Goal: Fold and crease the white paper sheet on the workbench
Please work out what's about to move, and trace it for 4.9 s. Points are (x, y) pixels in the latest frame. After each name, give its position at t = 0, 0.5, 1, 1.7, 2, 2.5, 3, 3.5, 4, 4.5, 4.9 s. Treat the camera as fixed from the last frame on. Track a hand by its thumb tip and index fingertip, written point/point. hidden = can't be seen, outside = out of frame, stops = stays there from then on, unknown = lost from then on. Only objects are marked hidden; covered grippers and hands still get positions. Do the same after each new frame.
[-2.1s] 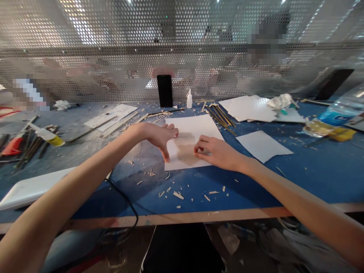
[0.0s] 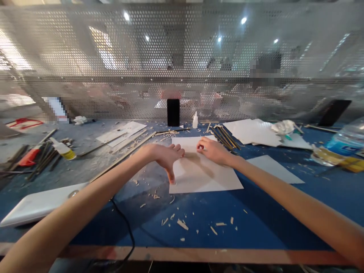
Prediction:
small wood chip: (198, 151) (201, 155) (207, 151) (207, 151) (207, 151) (203, 154) (206, 152) (206, 149) (206, 155) (200, 154) (202, 152)
right hand: (198, 149)/(199, 151) (203, 152)/(203, 154) (207, 151)/(206, 153) (207, 152)/(206, 154) (206, 151)/(206, 153) (205, 152)/(205, 154) (206, 151)/(206, 154) (207, 150)/(207, 152) (206, 152)/(206, 154) stops

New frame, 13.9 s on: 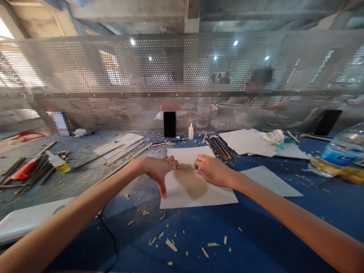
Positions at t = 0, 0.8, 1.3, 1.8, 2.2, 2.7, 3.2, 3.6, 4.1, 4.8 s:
small wood chip: (196, 171) (200, 167) (194, 169) (196, 167) (195, 167) (198, 164) (195, 167) (201, 165) stops
right hand: (199, 168)/(198, 170) (201, 166)/(202, 168) (197, 166)/(197, 169) (198, 165)/(198, 167) (198, 165)/(198, 167) (199, 163)/(199, 166) (196, 166)/(196, 169) (206, 150)/(202, 156) (202, 154)/(202, 161) (202, 164)/(200, 165)

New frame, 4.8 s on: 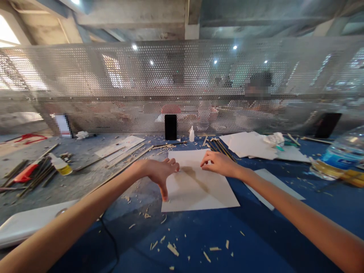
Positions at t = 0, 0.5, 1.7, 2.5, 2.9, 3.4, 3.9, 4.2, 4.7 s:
small wood chip: (202, 168) (201, 169) (203, 171) (202, 170) (201, 171) (202, 169) (201, 173) (200, 173) (196, 174)
right hand: (203, 167)/(201, 168) (203, 169)/(203, 169) (205, 171)/(204, 173) (208, 169)/(205, 172) (205, 171)/(204, 174) (203, 170)/(202, 171) (201, 173)/(201, 174) (202, 173)/(200, 174) (199, 173)/(197, 174)

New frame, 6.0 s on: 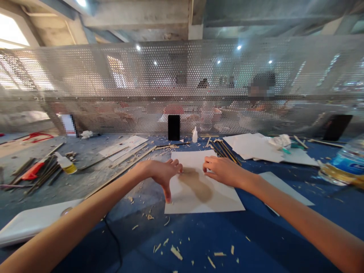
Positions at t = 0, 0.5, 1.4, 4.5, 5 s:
small wood chip: (205, 173) (206, 172) (203, 174) (197, 180) (203, 170)
right hand: (207, 173)/(207, 175) (208, 173)/(206, 173) (205, 175)/(204, 175) (202, 177)/(200, 178) (204, 174)/(203, 175)

